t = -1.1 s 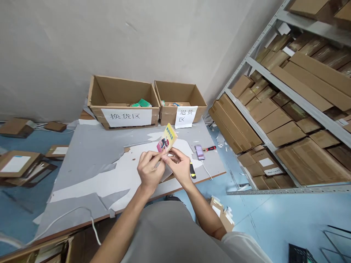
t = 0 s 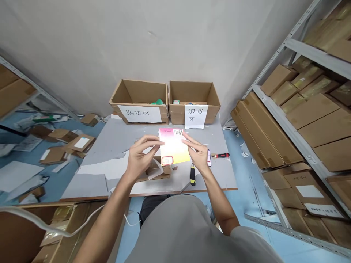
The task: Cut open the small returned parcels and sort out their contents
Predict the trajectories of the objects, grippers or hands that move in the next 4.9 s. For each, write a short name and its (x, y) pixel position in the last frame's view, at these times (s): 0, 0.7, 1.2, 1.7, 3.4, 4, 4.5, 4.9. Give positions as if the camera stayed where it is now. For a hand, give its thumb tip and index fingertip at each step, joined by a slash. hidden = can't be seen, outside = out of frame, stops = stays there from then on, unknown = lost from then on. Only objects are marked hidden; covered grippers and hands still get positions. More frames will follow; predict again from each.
yellow and pink cartoon card pack: (174, 146) (175, 137) (174, 169) (180, 129) (178, 100) stops
opened cardboard box with white padding: (156, 169) (156, 169) (156, 169) (156, 169) (159, 191) outside hidden hidden
left hand: (158, 144)/(164, 145) (165, 135)/(166, 134) (168, 166)/(166, 164) (167, 137)/(164, 131) (153, 180)/(156, 183) outside (164, 219)/(169, 214) (112, 196)/(116, 192)
right hand: (184, 144)/(180, 142) (190, 138)/(184, 140) (180, 166)/(178, 163) (189, 131)/(191, 124) (176, 196)/(173, 198) outside (182, 241)/(181, 241) (146, 186)/(149, 188)

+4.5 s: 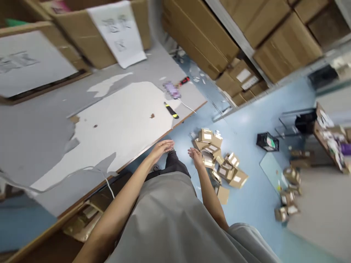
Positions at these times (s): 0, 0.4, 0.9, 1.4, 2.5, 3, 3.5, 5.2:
large long parcel with white labels: hidden hidden (118, 200) (118, 200) hidden (121, 204) outside (36, 222)
left hand: (173, 144)/(173, 142) (110, 169)/(110, 166) (123, 221)/(123, 220) outside unknown
right hand: (191, 147)/(190, 149) (136, 141)/(140, 143) (109, 177)/(115, 175) (99, 249)/(103, 241) unknown

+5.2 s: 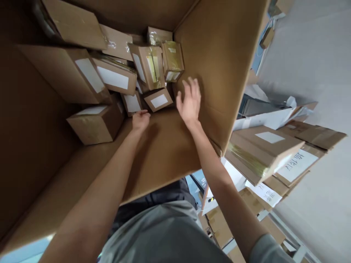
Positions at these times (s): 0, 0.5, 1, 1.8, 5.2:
small parcel with shiny yellow tape: (148, 67) (147, 63) (155, 99) outside (240, 173)
right hand: (180, 92)/(181, 82) (160, 85)/(160, 83) (160, 103)/(162, 107) outside unknown

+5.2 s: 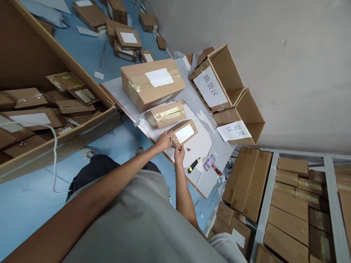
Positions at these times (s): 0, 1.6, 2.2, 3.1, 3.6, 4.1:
small narrow parcel with taped white label: hidden outside outside outside (215, 155) (201, 145)
left hand: (172, 141)/(175, 132) (3, 147)/outside outside (97, 128)/(94, 128) (192, 159)/(192, 157) (188, 152)/(186, 152)

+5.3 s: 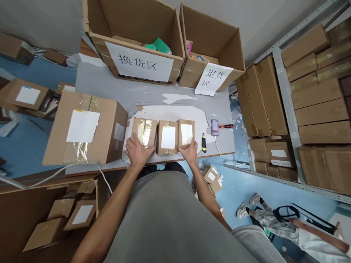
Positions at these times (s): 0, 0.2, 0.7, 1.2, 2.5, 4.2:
large long parcel with white labels: (87, 128) (87, 128) (87, 128) (87, 128) (121, 111) hidden
small parcel with shiny yellow tape: (144, 133) (147, 135) (159, 117) (175, 105) (177, 102) (177, 102)
small parcel with white label: (167, 137) (168, 137) (181, 116) (194, 105) (189, 107) (192, 100)
small narrow parcel with taped white label: (186, 134) (187, 135) (202, 112) (211, 103) (202, 105) (208, 96)
left hand: (154, 146)/(133, 132) (151, 143)/(134, 135) (160, 126)/(154, 122) (170, 116)/(164, 111) (106, 132)/(97, 122) unknown
right hand: (179, 147)/(192, 137) (180, 146)/(193, 138) (196, 126)/(199, 121) (202, 114)/(209, 109) (126, 137)/(137, 120) (192, 103)/(199, 97)

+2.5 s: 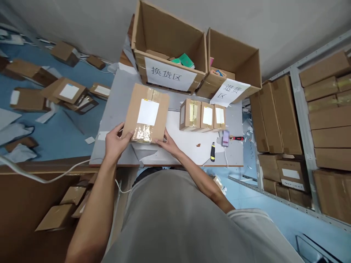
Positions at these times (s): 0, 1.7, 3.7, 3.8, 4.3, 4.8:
large long parcel with white labels: (146, 115) hidden (184, 151) (184, 151) (191, 150) (190, 144)
small parcel with white label: (207, 117) (209, 110) stops
small narrow parcel with taped white label: (219, 117) (224, 108) (221, 111) stops
right hand: (150, 138)/(159, 123) (208, 113)/(214, 108) (202, 165)/(202, 157) (200, 166)/(200, 158) (211, 151)/(208, 153) (212, 152)/(207, 153)

